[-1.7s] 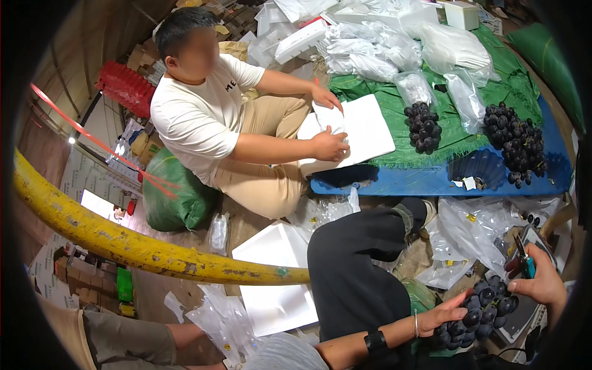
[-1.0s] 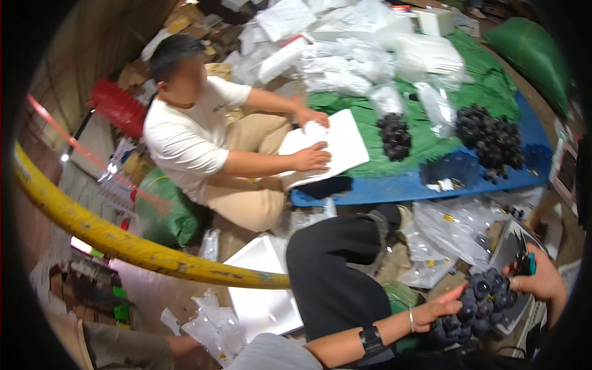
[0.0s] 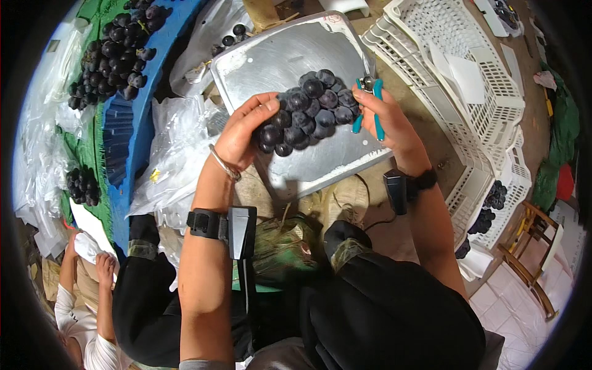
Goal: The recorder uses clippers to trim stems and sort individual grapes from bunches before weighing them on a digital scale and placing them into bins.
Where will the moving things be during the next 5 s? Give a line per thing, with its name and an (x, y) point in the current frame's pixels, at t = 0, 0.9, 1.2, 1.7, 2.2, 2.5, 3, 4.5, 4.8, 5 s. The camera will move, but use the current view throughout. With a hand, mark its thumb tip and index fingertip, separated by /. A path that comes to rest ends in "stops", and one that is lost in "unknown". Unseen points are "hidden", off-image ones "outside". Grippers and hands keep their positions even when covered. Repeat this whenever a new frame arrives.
bunch of dark grapes: (305, 113) (307, 113) (307, 113) (304, 113) (327, 137) (287, 213) (252, 219) (107, 332) (98, 368) (99, 359)
teal-handled clippers: (369, 96) (422, 136) (423, 138) stops
left hand: (274, 100)/(287, 98) (230, 188)/(225, 177) (240, 125)/(244, 122) (264, 110)/(263, 102) (237, 137)/(274, 124) (242, 151)/(314, 140) (198, 182)/(265, 146) (99, 267)/(92, 197) (76, 326)/(55, 279) (78, 323)/(64, 288)
right hand: (362, 90)/(356, 93) (417, 137)/(431, 131) (377, 86)/(373, 82) (342, 76)/(333, 73) (383, 84)/(327, 80) (349, 179)/(297, 100) (315, 178)/(295, 141) unknown

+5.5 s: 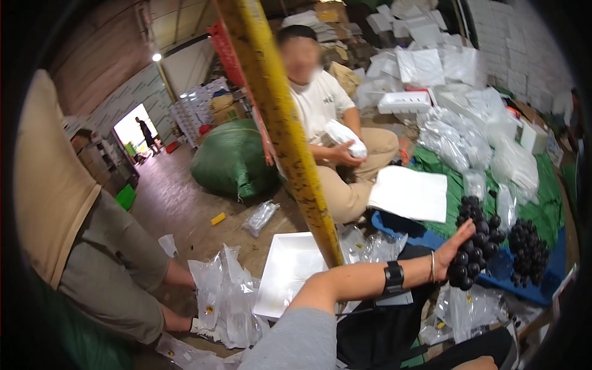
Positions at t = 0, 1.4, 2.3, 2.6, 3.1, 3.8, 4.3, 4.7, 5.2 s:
bunch of dark grapes: (475, 252) (466, 242) (471, 249) (471, 250) (464, 254) (455, 246) (459, 248) (456, 249) (448, 229)
left hand: (473, 224)/(485, 218) (461, 232)/(458, 205) (469, 241)/(465, 214) (470, 245)/(466, 216) (454, 232)/(468, 229) (434, 214)/(473, 227) (435, 216)/(468, 227) (433, 213)/(475, 229) (426, 206)/(462, 211)
right hand: outside (475, 253)/(486, 252) (487, 253)/(495, 249) (490, 243)/(505, 231) (499, 248)/(505, 233) (487, 251)/(495, 240) (482, 249)/(491, 238) (499, 245)/(496, 244) (474, 259)/(478, 256)

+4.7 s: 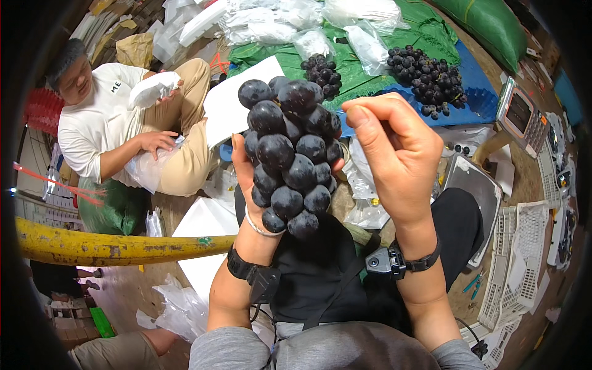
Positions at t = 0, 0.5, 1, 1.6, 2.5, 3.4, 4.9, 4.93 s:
bunch of dark grapes: (290, 155) (267, 132) (265, 132) (266, 133) (274, 132) (275, 135) (288, 137) (288, 136)
left hand: (218, 137)/(302, 107) (213, 131)/(271, 95) (218, 127)/(276, 98) (224, 127)/(273, 97) (232, 130)/(268, 104) (232, 130)/(271, 107) (234, 129)/(278, 104) (233, 129)/(278, 105)
right hand: (357, 113)/(350, 112) (325, 157)/(329, 148) (303, 182)/(305, 161) (311, 172)/(315, 164) (329, 160)/(331, 151) (326, 163)/(329, 152) (332, 120)/(330, 109) (329, 122)/(328, 111)

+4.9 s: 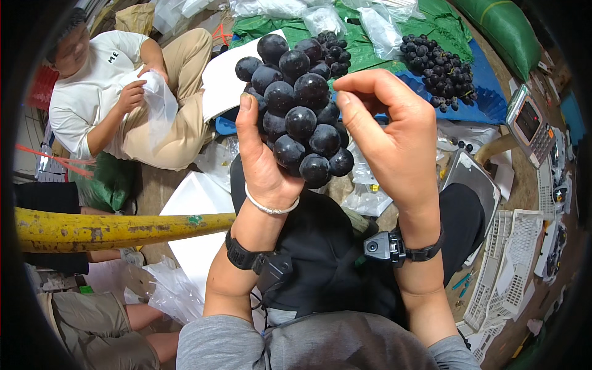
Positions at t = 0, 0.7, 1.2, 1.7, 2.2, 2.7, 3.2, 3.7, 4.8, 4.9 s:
bunch of dark grapes: (298, 109) (299, 110) (297, 108) (304, 109) (301, 113) (303, 111) (301, 105) (305, 96) (237, 213) (226, 212)
left hand: (236, 96)/(289, 73) (238, 96)/(290, 73) (239, 96)/(295, 76) (252, 92)/(293, 73) (271, 93)/(287, 74) (267, 88)/(291, 65) (273, 86)/(277, 64) (294, 100)/(281, 88) (185, 228)/(234, 181) (178, 227)/(226, 180)
right hand: (348, 97)/(348, 85) (364, 91)/(364, 94) (390, 74)/(382, 91) (342, 87)/(333, 65) (323, 99)/(321, 89) (338, 79)/(339, 72) (326, 89)/(329, 79) (320, 106)/(330, 94) (297, 119)/(297, 124) (303, 122)/(300, 133)

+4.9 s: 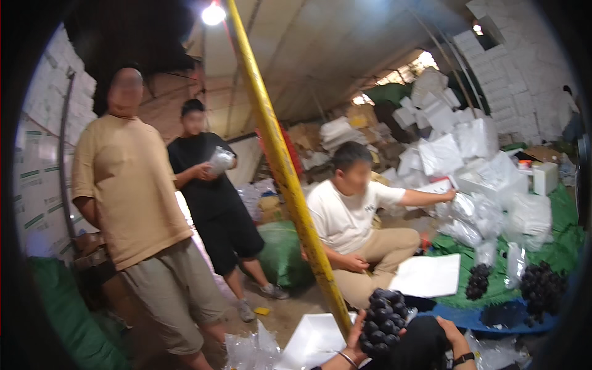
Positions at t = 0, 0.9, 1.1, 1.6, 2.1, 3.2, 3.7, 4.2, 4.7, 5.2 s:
bunch of dark grapes: (383, 322) (394, 295) (399, 293) (390, 293) (394, 295) (434, 263) (441, 266) stops
left hand: (363, 310)/(395, 309) (376, 291)/(414, 287) (381, 291)/(415, 283) (374, 295)/(400, 284) (363, 303)/(395, 297) (424, 259)/(431, 262) (431, 256)/(420, 257) (449, 261)/(449, 261) (475, 320)/(472, 317) (516, 316)/(506, 318)
right hand: (439, 318)/(433, 324) (427, 334)/(420, 333) (435, 349)/(433, 348) (442, 310)/(444, 311) (398, 335)/(403, 323) (470, 321)/(472, 317) (457, 331)/(462, 326) outside/(480, 358) unknown

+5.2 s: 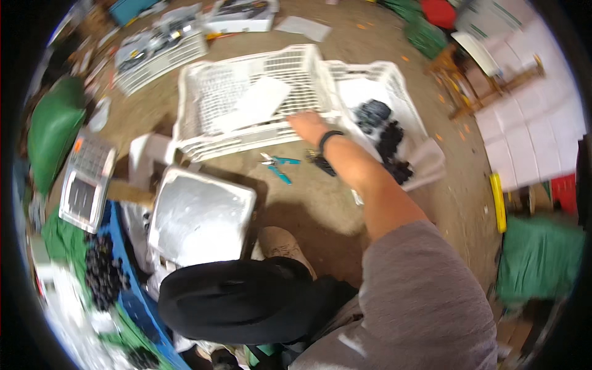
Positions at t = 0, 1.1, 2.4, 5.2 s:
white plastic crate with paper sheet: (254, 102) (423, 73) (467, 219) hidden
right hand: (296, 124)/(295, 122) (457, 127)/(462, 126) (371, 266)/(364, 255) unknown

